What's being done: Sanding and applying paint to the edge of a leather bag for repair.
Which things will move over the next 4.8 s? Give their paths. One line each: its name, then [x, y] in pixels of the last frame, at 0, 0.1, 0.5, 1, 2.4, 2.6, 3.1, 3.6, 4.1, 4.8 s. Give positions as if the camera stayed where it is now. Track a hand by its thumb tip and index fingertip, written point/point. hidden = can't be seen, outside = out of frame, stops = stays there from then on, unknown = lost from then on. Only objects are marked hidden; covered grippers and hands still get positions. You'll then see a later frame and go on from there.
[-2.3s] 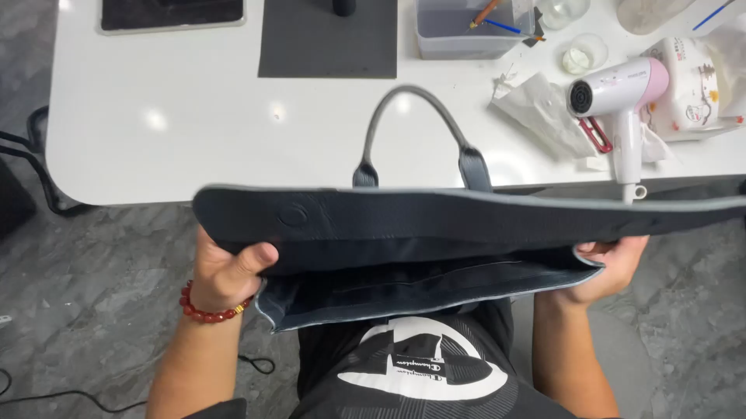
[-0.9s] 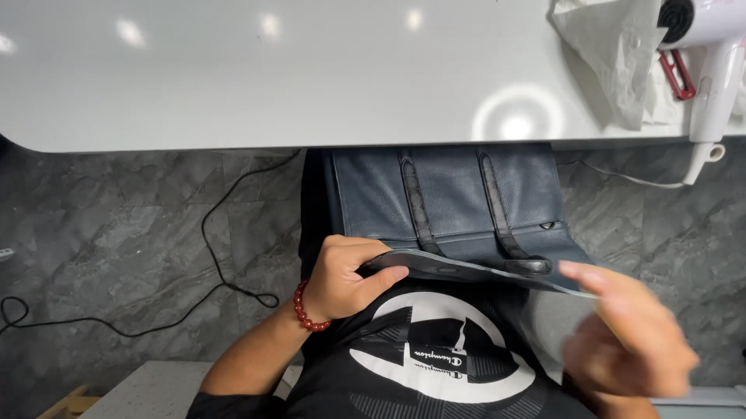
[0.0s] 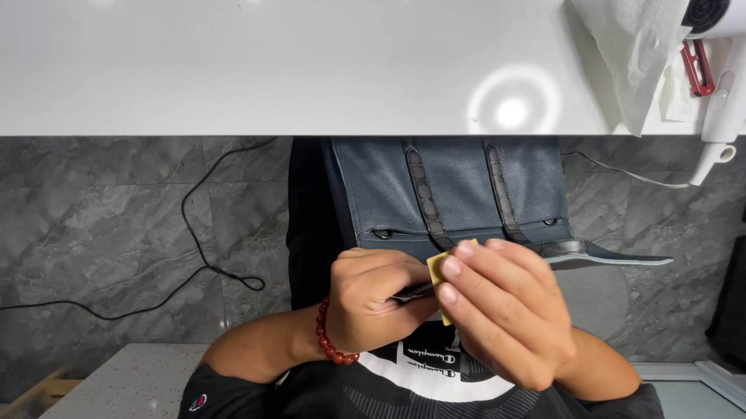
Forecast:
dark blue leather bag: [455, 209] [454, 209] [451, 210] [448, 214] [432, 201] [428, 206] [428, 202] [429, 199] [433, 199] [438, 203]
small yellow sandpaper piece: [449, 277] [458, 273] [477, 266] [482, 258] [460, 251] [479, 241] [462, 257] [464, 259] stops
left hand: [443, 280]/[437, 269] [447, 283]/[430, 274] [438, 280]/[434, 268] [453, 269]/[432, 271] [469, 265]/[452, 258] [462, 270]/[448, 264] [465, 269]/[455, 258] [448, 270]/[449, 257] [449, 273]/[447, 260] [450, 266]/[447, 260]
right hand: [478, 280]/[473, 268] [455, 292]/[458, 277] [465, 285]/[469, 269] [486, 241]/[489, 238] [462, 236]/[471, 227] [482, 224]/[485, 215] [466, 246]/[470, 236] [481, 246]/[484, 237] [481, 256]/[480, 243] [486, 251]/[485, 238]

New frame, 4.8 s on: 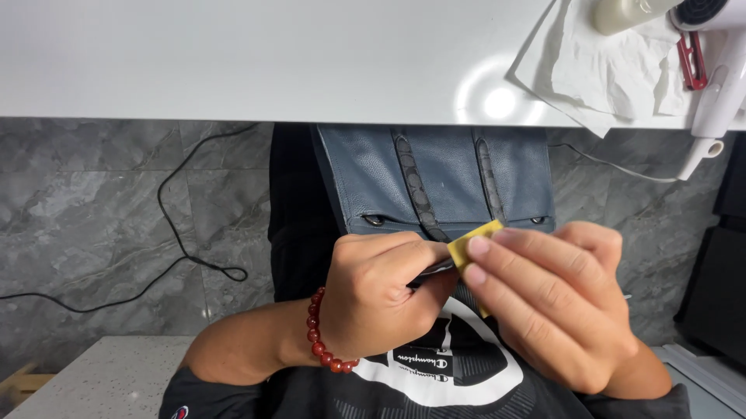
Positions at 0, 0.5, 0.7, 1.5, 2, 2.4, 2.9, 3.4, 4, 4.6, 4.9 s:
dark blue leather bag: [441, 196] [448, 195] [455, 209] [466, 206] [461, 209] [454, 208] [446, 209] [443, 206] [445, 213] [432, 215] [430, 216]
small yellow sandpaper piece: [473, 258] [471, 264] [522, 252] [506, 271] [492, 276] [493, 282] [495, 280] [515, 288] [520, 331] [503, 352] [499, 355]
left hand: [453, 262]/[450, 256] [463, 264]/[453, 260] [466, 268]/[454, 262] [470, 284]/[466, 261] [446, 283]/[465, 263] [438, 292]/[459, 265] [426, 299]/[456, 264] [443, 287]/[453, 270] [451, 290]/[464, 282] [451, 300]/[459, 282] [448, 295]/[458, 276]
right hand: [492, 246]/[492, 233] [493, 249]/[495, 239] [517, 233]/[520, 227] [517, 270]/[519, 263] [483, 307]/[500, 303] [480, 332]/[488, 318] [483, 312]/[498, 305] [508, 279]/[538, 273] [509, 346]/[533, 318] [476, 340]/[495, 328] [473, 328]/[496, 326]

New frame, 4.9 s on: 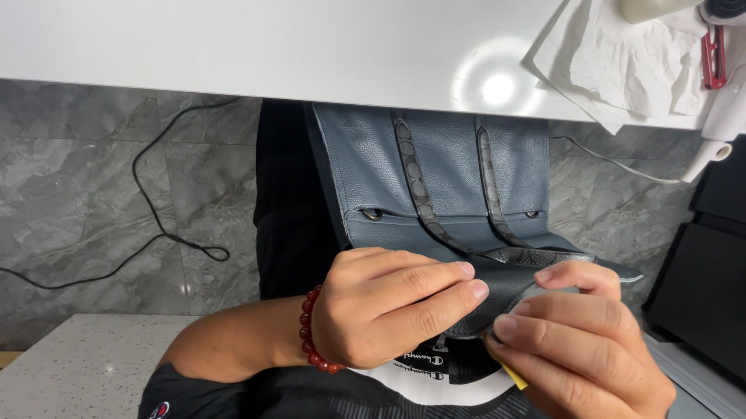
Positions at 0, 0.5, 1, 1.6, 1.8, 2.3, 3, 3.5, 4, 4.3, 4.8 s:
dark blue leather bag: [443, 212] [444, 213] [442, 214] [443, 211] [446, 214] [450, 214] [447, 208] [448, 208] [445, 206] [450, 207] [457, 205]
small yellow sandpaper piece: [509, 365] [498, 364] [503, 356] [491, 355] [497, 358] [517, 341] [506, 346] [508, 335] [500, 335] [501, 337] [500, 341]
left hand: [460, 301]/[474, 283] [459, 294]/[478, 277] [452, 289]/[472, 275] [444, 288]/[463, 273] [425, 290]/[460, 271] [450, 308]/[460, 279] [448, 313]/[458, 297] stops
right hand: [481, 335]/[509, 335] [474, 329]/[498, 316] [479, 321]/[499, 306] [471, 319]/[497, 313] [479, 311]/[502, 302] [495, 315]/[515, 300] [471, 334]/[491, 310] [467, 322]/[493, 302] [470, 328]/[493, 302] [469, 328]/[483, 301] [462, 335]/[481, 307]

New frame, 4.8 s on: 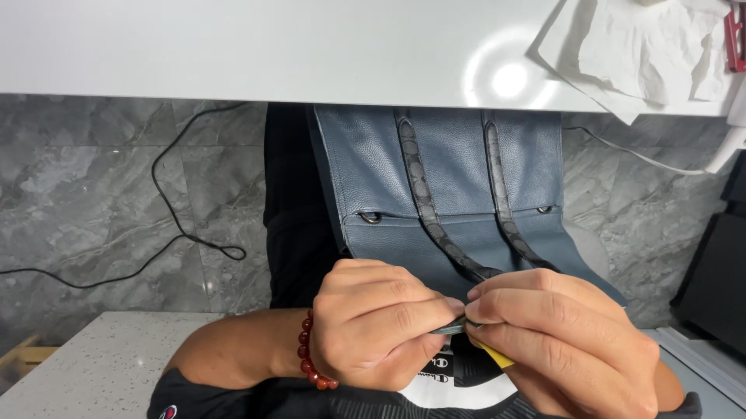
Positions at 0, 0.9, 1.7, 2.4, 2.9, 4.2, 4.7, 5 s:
dark blue leather bag: [450, 209] [457, 207] [455, 207] [460, 207] [462, 206] [456, 205] [459, 214] [465, 222]
small yellow sandpaper piece: [493, 350] [497, 355] [493, 353] [499, 354] [498, 350] [488, 347] [503, 337] [512, 333]
left hand: [440, 318]/[453, 302] [447, 316]/[459, 305] [447, 321]/[456, 307] [450, 320]/[459, 305] [446, 320]/[456, 303] [444, 320]/[448, 307] [451, 319]/[448, 306] [458, 311]/[453, 301]
right hand: [456, 343]/[473, 315] [465, 343]/[489, 317] [468, 344]/[487, 309] [470, 351]/[485, 319] [465, 352]/[481, 324] [461, 335]/[475, 313] [496, 335]/[494, 311] [497, 337]/[511, 313]

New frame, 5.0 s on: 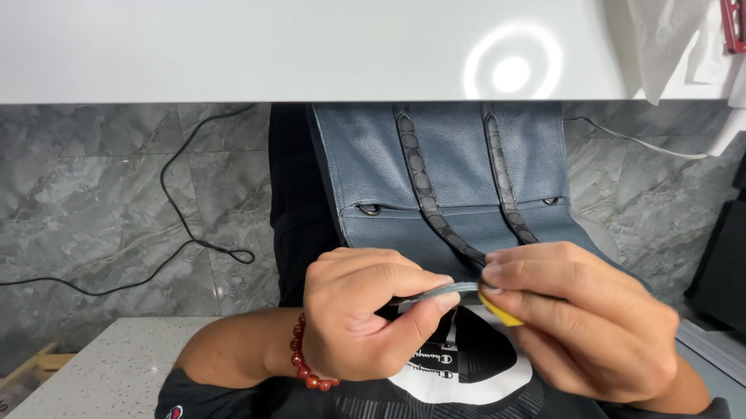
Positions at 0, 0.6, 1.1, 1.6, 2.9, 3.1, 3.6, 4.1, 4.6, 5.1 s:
dark blue leather bag: [450, 203] [442, 212] [432, 208] [448, 209] [441, 212] [451, 205] [465, 207] [469, 208] [476, 204] [472, 202]
small yellow sandpaper piece: [499, 310] [500, 287] [466, 287] [558, 256] [554, 285] [408, 296] [462, 282] [485, 284] [462, 269] [480, 277]
left hand: [445, 291]/[440, 281] [447, 275]/[441, 270] [442, 270]/[435, 264] [438, 270]/[434, 264] [439, 285]/[433, 273] [438, 287]/[429, 277] [440, 282]/[436, 273] [421, 273]/[413, 265] [422, 267]/[417, 260] [424, 279]/[423, 273]
right hand: [486, 316]/[496, 288] [492, 280]/[488, 259] [469, 266]/[469, 245] [539, 257]/[548, 233] [541, 243]/[562, 240] [456, 272]/[478, 256] [487, 287]/[496, 268] [521, 280]/[537, 256] [488, 290]/[494, 252] [485, 323]/[487, 287]

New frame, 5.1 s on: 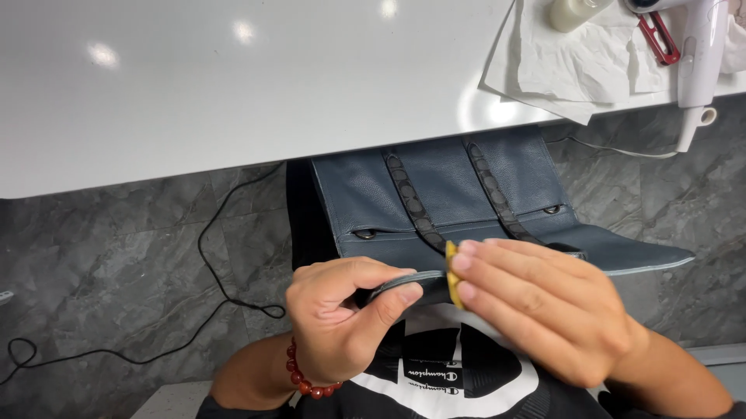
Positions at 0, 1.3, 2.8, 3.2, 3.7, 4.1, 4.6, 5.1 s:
dark blue leather bag: [445, 214] [435, 216] [442, 208] [444, 200] [436, 213] [423, 212] stops
small yellow sandpaper piece: [456, 275] [509, 256] [471, 234] [434, 263] [473, 235] [562, 209] [558, 189] [544, 229]
left hand: [413, 285]/[413, 280] [408, 265]/[407, 265] [422, 283]/[416, 267] [429, 288]/[421, 277] [424, 280]/[421, 262] [423, 257]/[423, 243] [417, 250]/[421, 235] [424, 273]/[413, 262]
right hand: [468, 315]/[461, 281] [499, 285]/[495, 263] [501, 246]/[488, 224] [489, 276]/[466, 249] [517, 250]/[501, 227] [553, 221]/[551, 208] [580, 189]/[586, 178] [564, 235]/[574, 205]

